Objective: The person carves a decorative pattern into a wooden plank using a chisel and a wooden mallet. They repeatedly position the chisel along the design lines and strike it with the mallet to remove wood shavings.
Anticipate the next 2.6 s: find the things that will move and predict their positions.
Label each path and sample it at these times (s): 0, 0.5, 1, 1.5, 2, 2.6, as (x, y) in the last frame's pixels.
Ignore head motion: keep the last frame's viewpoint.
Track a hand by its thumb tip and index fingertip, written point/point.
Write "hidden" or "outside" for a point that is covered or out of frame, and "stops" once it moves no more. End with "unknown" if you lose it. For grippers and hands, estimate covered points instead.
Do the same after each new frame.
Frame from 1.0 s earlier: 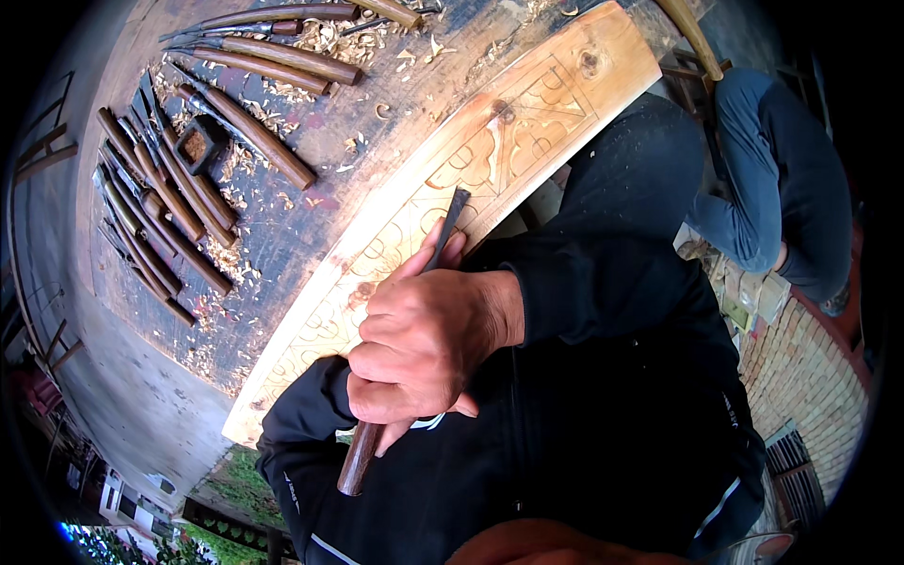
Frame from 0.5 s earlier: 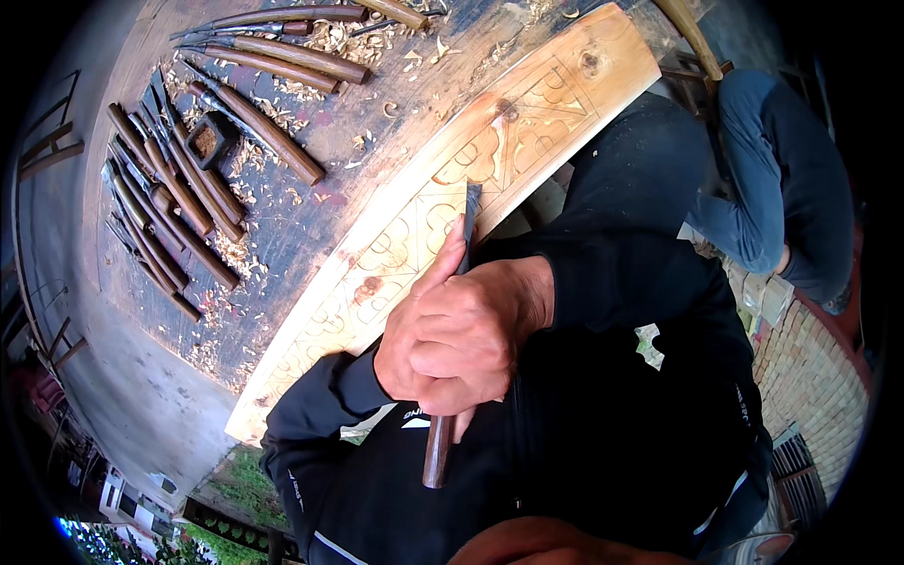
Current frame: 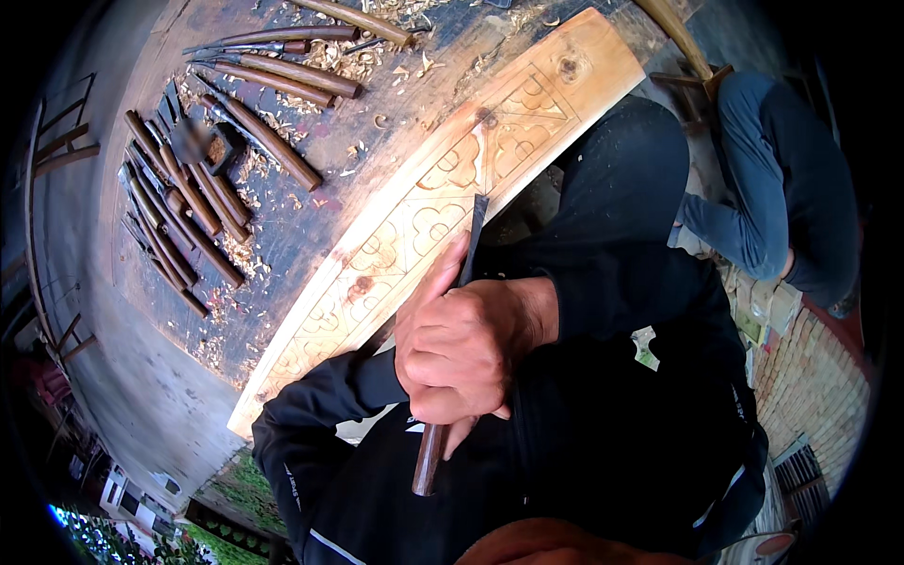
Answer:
flat chisel with dark wooden handle: (452, 343) (430, 340) (427, 339) (424, 337) (419, 330) (466, 353)
left hand: (454, 363)/(469, 268) (446, 288)/(475, 260) (448, 286)/(476, 266) (453, 286)/(480, 268) (451, 282)/(476, 268) (519, 260)/(473, 180)
right hand: (415, 427)/(438, 381) (412, 427)/(404, 388) (424, 432)/(395, 400) (399, 428)/(395, 375) (379, 404)/(387, 360) (416, 421)/(450, 390)

